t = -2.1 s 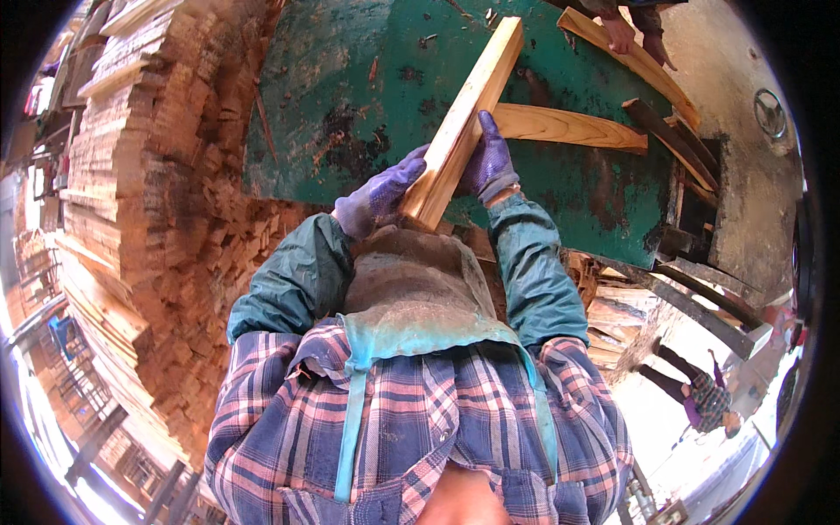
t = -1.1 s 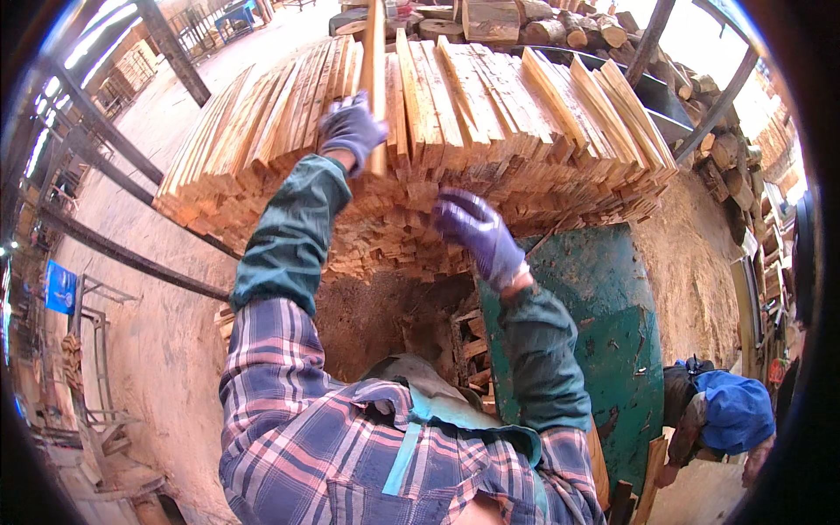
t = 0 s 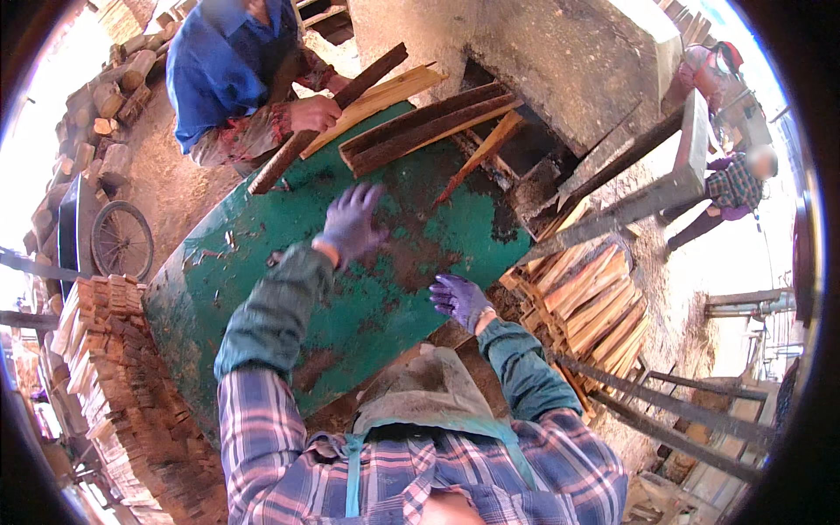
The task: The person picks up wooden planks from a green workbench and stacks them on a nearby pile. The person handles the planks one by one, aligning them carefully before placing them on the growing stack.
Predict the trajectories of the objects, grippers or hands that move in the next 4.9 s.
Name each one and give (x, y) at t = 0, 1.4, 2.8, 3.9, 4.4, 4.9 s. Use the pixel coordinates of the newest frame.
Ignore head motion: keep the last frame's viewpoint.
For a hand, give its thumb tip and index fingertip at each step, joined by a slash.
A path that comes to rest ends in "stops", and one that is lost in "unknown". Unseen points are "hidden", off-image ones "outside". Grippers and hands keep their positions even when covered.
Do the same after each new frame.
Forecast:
wide bark-edged plank: (427, 129) (261, 319) (308, 317) (584, 273) hidden hidden
bark-covered wooden slab: hidden (352, 253) (331, 151) stops
left hand: (380, 232)/(374, 189) (285, 366)/(297, 354) (316, 387)/(330, 375) (437, 293)/(437, 286) (471, 123)/(459, 80) (470, 125)/(450, 89)
right hand: (443, 279)/(434, 280) (386, 305)/(408, 287) (357, 326)/(346, 322) (547, 298)/(544, 303) (508, 357)/(510, 349) (493, 242)/(508, 224)

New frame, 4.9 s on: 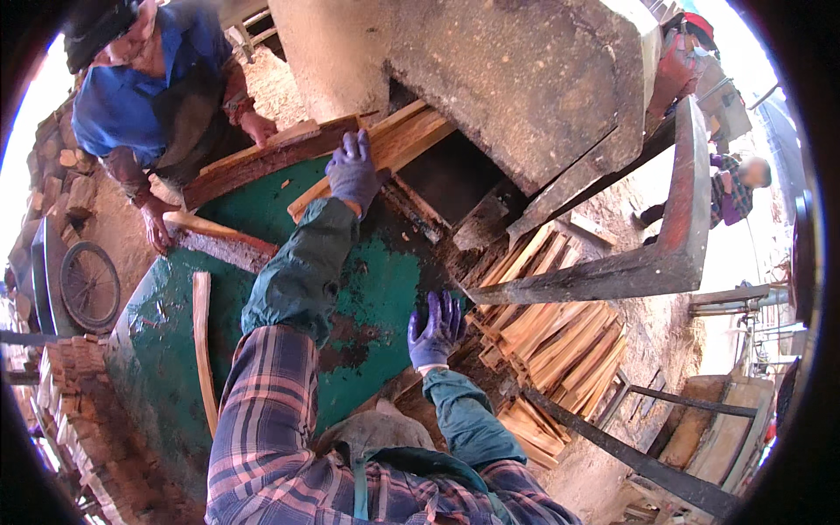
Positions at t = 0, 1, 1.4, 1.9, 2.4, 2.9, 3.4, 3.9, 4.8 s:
bundle of uneven wooden slats: (383, 150) (337, 233) (278, 332) (264, 360) (164, 389) (126, 399) (249, 400) (266, 392) (219, 417)
left hand: (388, 173)/(361, 131) (302, 314)/(274, 281) (287, 388)/(252, 350) (264, 415)/(231, 363) (206, 458)/(140, 397) (170, 444)/(141, 392) (235, 395)/(240, 372) (262, 419)/(262, 388) (231, 429)/(207, 391)
right hand: (417, 313)/(434, 292) (418, 306)/(437, 286) (358, 359)/(362, 347) (298, 352)/(284, 335) (216, 405)/(203, 375) (168, 430)/(149, 379) (278, 401)/(263, 398) (311, 386)/(289, 384) (249, 434)/(245, 438)

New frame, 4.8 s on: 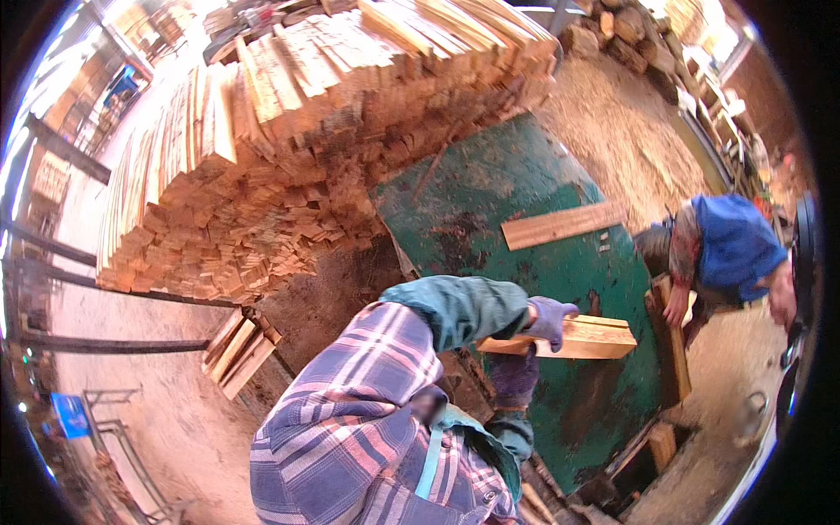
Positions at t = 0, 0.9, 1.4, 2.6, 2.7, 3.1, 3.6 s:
bundle of uneven wooden slats: (564, 337) (229, 88) hidden hidden hidden hidden hidden
bundle of light wooden slats: hidden hidden hidden (667, 430) (669, 431) (658, 422) (623, 356)
left hand: (553, 348)/(571, 315) (222, 110)/(227, 99) (233, 141)/(228, 126) (624, 415)/(646, 412) (635, 411)/(659, 403) (621, 396)/(639, 381) (549, 327)/(577, 311)
right hand: (529, 349)/(512, 331) (236, 134)/(242, 102) (325, 132)/(323, 128) (560, 440)/(578, 443) (558, 439)/(580, 442) (596, 479)/(600, 478) (632, 490)/(616, 509)

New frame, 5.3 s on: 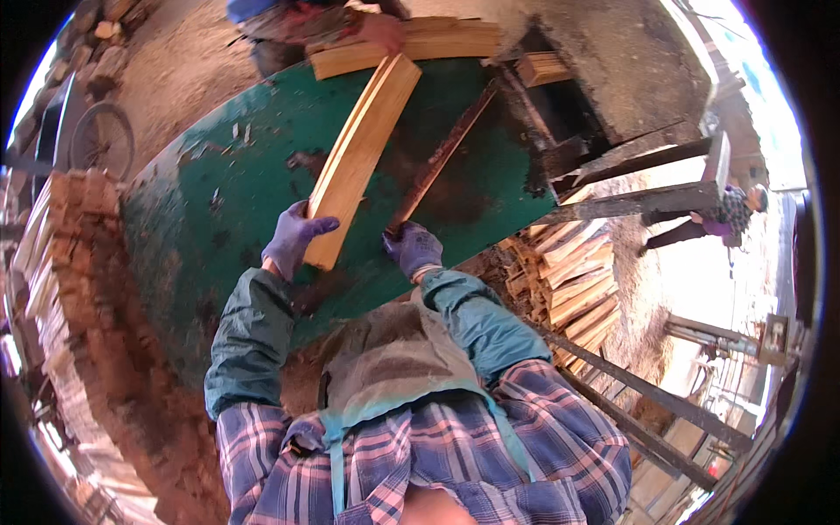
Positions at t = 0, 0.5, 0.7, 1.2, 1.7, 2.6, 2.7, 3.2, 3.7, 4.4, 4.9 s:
bundle of light wooden slats: (360, 157) (391, 197) (454, 201) (509, 187) (518, 182) (514, 186) (513, 186) (513, 184) (515, 187) (345, 212) (294, 242)
thin bark-edged strip: (444, 155) (489, 134) (489, 134) hidden hidden hidden hidden hidden hidden hidden hidden
bundle of light wooden slats: (542, 68) (542, 68) (542, 68) (547, 65) (540, 68) (534, 86) (531, 84) (526, 82) (522, 86) (290, 221) (261, 276)
left hand: (333, 221)/(323, 205) (362, 285)/(357, 258) (411, 258)/(403, 233) (518, 99)/(517, 69) (512, 82)/(501, 59) (489, 99)/(478, 77) (484, 97)/(480, 74) (467, 105)/(474, 86) (484, 120)/(465, 80) (306, 289)/(267, 277) (315, 297)/(295, 286)
right hand: (386, 233)/(400, 231) (399, 187)/(380, 190) (459, 195)/(448, 193) (511, 187)/(501, 191) (508, 193)/(500, 194) (511, 188)/(502, 190) (512, 187)/(503, 191) (513, 187)/(502, 191) (513, 190)/(504, 191) (329, 213)/(355, 200) (303, 252)/(306, 224)

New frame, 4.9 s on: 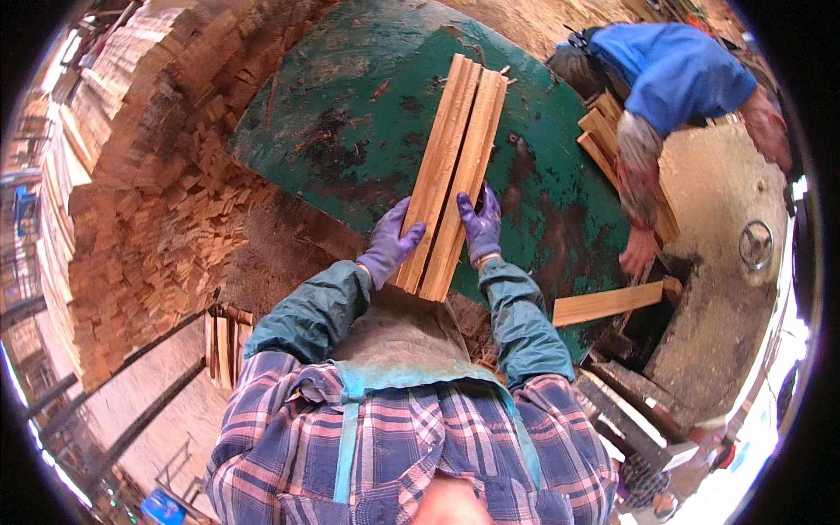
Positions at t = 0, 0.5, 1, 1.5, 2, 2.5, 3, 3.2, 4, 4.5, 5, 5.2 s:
bundle of light wooden slats: (467, 181) (451, 175) (211, 128) (38, 340) (54, 337) hidden hidden hidden hidden hidden hidden hidden
bundle of light wooden slats: (437, 171) (425, 162) (185, 134) (31, 352) (51, 350) hidden hidden hidden hidden hidden hidden hidden
flat brown-grained plank: hidden hidden hidden hidden hidden hidden (661, 272) (661, 272) (624, 294) (521, 243) (476, 212) (433, 183)
thin bark-backed plank: hidden hidden hidden hidden hidden hidden hidden hidden (614, 296) (537, 276) (614, 214) (614, 214)
left hand: (427, 225)/(419, 200) (428, 230)/(393, 189) (239, 224)/(189, 205) (49, 374)/(49, 377) (72, 359)/(71, 386) (134, 165)/(124, 145) (445, 203)/(464, 168) (466, 211)/(480, 164) (470, 211)/(484, 164) (497, 242)/(497, 238) (441, 219)/(449, 211) (404, 197)/(410, 183)
right hand: (459, 193)/(476, 180) (468, 176)/(436, 168) (252, 114)/(243, 122) (39, 337)/(55, 331) (120, 345)/(129, 345) (197, 209)/(201, 213) (529, 255)/(519, 248) (602, 276)/(590, 267) (577, 286)/(570, 283) (484, 276)/(475, 266) (549, 229)/(539, 222) (498, 238)/(496, 233)

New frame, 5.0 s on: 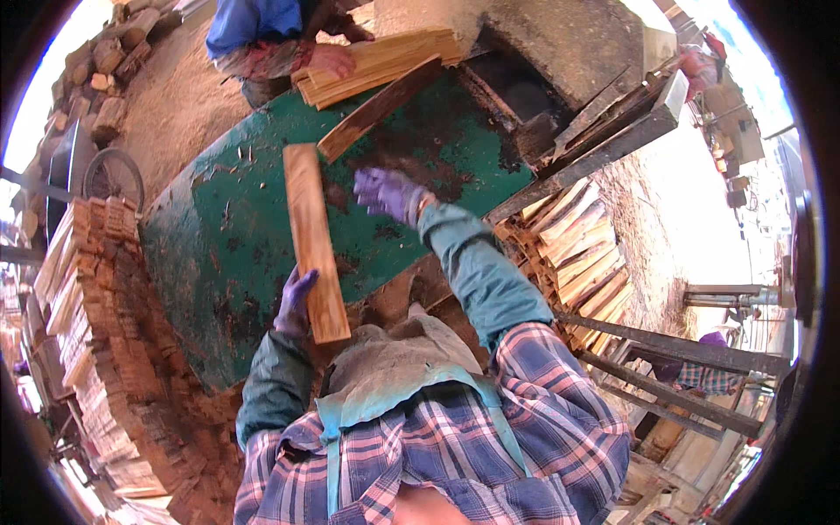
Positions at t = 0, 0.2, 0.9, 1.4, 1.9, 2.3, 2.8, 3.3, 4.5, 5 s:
flat brown-grained plank: (312, 243) (286, 264) (442, 193) (184, 300) (205, 301) (264, 247) (258, 245) (259, 247) (257, 243) (264, 243)
left hand: (318, 269)/(322, 257) (296, 288)/(292, 275) (406, 234)/(397, 223) (211, 328)/(202, 331) (227, 314)/(223, 317) (280, 280)/(262, 277) stops
right hand: (368, 176)/(361, 181) (368, 221)/(368, 219) (437, 272)/(428, 271) (370, 278)/(368, 275) (345, 297)/(345, 297) (406, 233)/(407, 220) (418, 224)/(433, 192) (418, 229)/(431, 195) stops

